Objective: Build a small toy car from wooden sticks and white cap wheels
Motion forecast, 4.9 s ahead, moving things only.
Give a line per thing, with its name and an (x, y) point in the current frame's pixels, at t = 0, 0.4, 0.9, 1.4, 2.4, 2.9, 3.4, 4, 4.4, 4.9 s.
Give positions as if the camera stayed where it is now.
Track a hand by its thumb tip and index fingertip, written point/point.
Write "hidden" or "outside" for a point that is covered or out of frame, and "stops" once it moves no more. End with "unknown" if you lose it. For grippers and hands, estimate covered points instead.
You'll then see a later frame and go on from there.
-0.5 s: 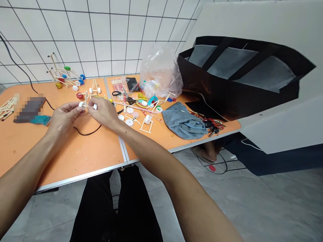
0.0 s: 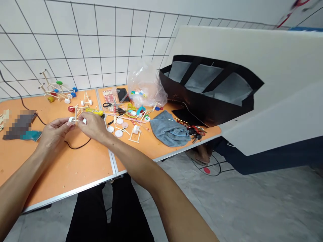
wooden stick frame with white wheel: (77, 118) (74, 120) (76, 119) (79, 117) (104, 92) (108, 91) (112, 88) (112, 89) (101, 94) (83, 111)
white bottle cap with green print: (71, 120) (71, 120) (71, 120) (69, 119) (72, 120) (98, 121) (102, 119) (108, 117) stops
white cap wheel with center hole: (111, 129) (111, 129) (111, 129) (111, 129) (111, 129) (111, 129) (111, 129) (95, 122) (83, 116) (61, 114)
left hand: (80, 125)/(70, 119) (78, 127)/(70, 121) (78, 127)/(69, 120) (77, 125)/(69, 119) (79, 122)/(76, 114) (97, 123)/(100, 118) (110, 120)/(115, 113) (110, 130)/(112, 133) (85, 116)/(80, 117) (64, 113)/(63, 104)
right hand: (75, 121)/(76, 123) (73, 123)/(74, 125) (73, 121)/(74, 124) (78, 120)/(78, 123) (103, 95)/(105, 98) (104, 91)/(106, 95) (109, 88)/(110, 93) (109, 88)/(109, 92) (99, 96)/(100, 99) (82, 113)/(83, 117)

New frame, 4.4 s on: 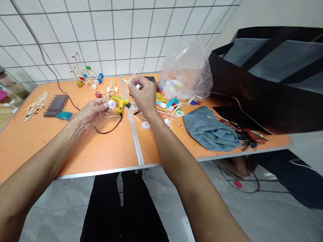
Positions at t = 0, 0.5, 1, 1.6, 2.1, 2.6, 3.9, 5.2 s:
wooden stick frame with white wheel: (131, 81) (110, 99) (111, 99) (107, 98) (147, 70) (142, 71) (136, 77) (107, 104)
white cap wheel with center hole: (112, 104) (91, 100) (94, 103) (93, 107) (108, 115) (115, 124) (137, 120) (96, 105)
left hand: (113, 104)/(107, 104) (92, 100)/(92, 91) (95, 101)/(96, 95) (98, 106)/(94, 102) (118, 118)/(109, 114) (124, 126)/(119, 124) (134, 121)/(134, 125) (100, 104)/(94, 106)
right hand: (127, 84)/(128, 88) (109, 101)/(110, 105) (111, 101)/(111, 103) (106, 100)/(105, 103) (142, 70)/(140, 75) (139, 71)/(137, 77) (132, 80)/(131, 84) (106, 106)/(107, 109)

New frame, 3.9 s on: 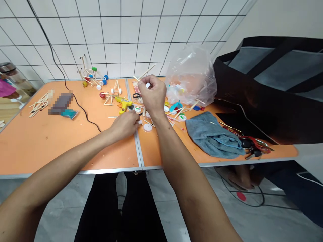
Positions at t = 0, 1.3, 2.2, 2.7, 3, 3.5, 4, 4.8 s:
wooden stick frame with white wheel: (141, 79) (111, 104) stops
white cap wheel with center hole: (139, 122) (101, 104) (101, 105) (101, 107) (101, 106) (103, 107) stops
left hand: (136, 123)/(136, 126) (104, 104)/(99, 106) (103, 104)/(97, 106) (104, 110)/(98, 106) (104, 110)/(100, 104) (107, 109)/(102, 103) (105, 107)/(100, 104) (105, 107)/(98, 105)
right hand: (138, 82)/(136, 86) (110, 106)/(110, 110) (111, 105)/(111, 109) (109, 107)/(109, 110) stops

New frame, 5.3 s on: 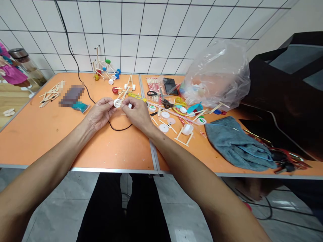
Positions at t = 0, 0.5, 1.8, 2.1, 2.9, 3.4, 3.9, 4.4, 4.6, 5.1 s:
right hand: (120, 104)/(123, 109) (119, 105)/(122, 109) (121, 104)/(120, 108) stops

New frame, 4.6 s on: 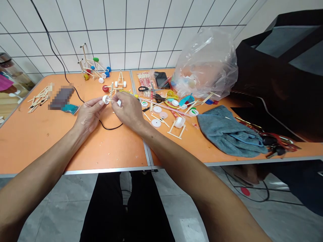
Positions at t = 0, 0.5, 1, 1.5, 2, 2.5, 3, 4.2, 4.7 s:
left hand: (108, 98)/(103, 98) (109, 99)/(104, 98) (111, 99)/(105, 99) (111, 99)/(105, 99) (112, 100)/(107, 100) (112, 100)/(107, 100) (112, 102)/(109, 101) (113, 109)/(111, 99) (111, 106)/(107, 100)
right hand: (113, 100)/(110, 103) (113, 100)/(110, 104) (111, 100)/(110, 104) (111, 100)/(110, 105) (113, 100)/(112, 105) (113, 101)/(113, 105) (112, 102)/(114, 106) (113, 104)/(116, 107) (112, 110)/(112, 98)

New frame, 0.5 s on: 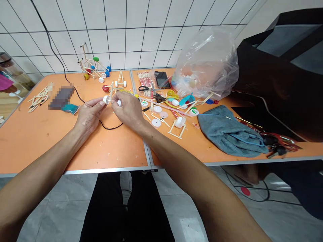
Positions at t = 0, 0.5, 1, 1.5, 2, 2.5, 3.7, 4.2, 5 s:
left hand: (109, 99)/(103, 98) (110, 99)/(104, 99) (111, 98)/(105, 99) (112, 100)/(107, 100) (112, 100)/(107, 100) (112, 102)/(109, 101) (113, 109)/(111, 99) (111, 106)/(107, 100) (109, 104)/(105, 99)
right hand: (112, 100)/(110, 104) (111, 100)/(110, 104) (111, 100)/(110, 105) (113, 100)/(112, 105) (113, 101)/(113, 104) (112, 102)/(114, 105) (113, 104)/(116, 107) (112, 110)/(112, 98) (110, 104)/(112, 98)

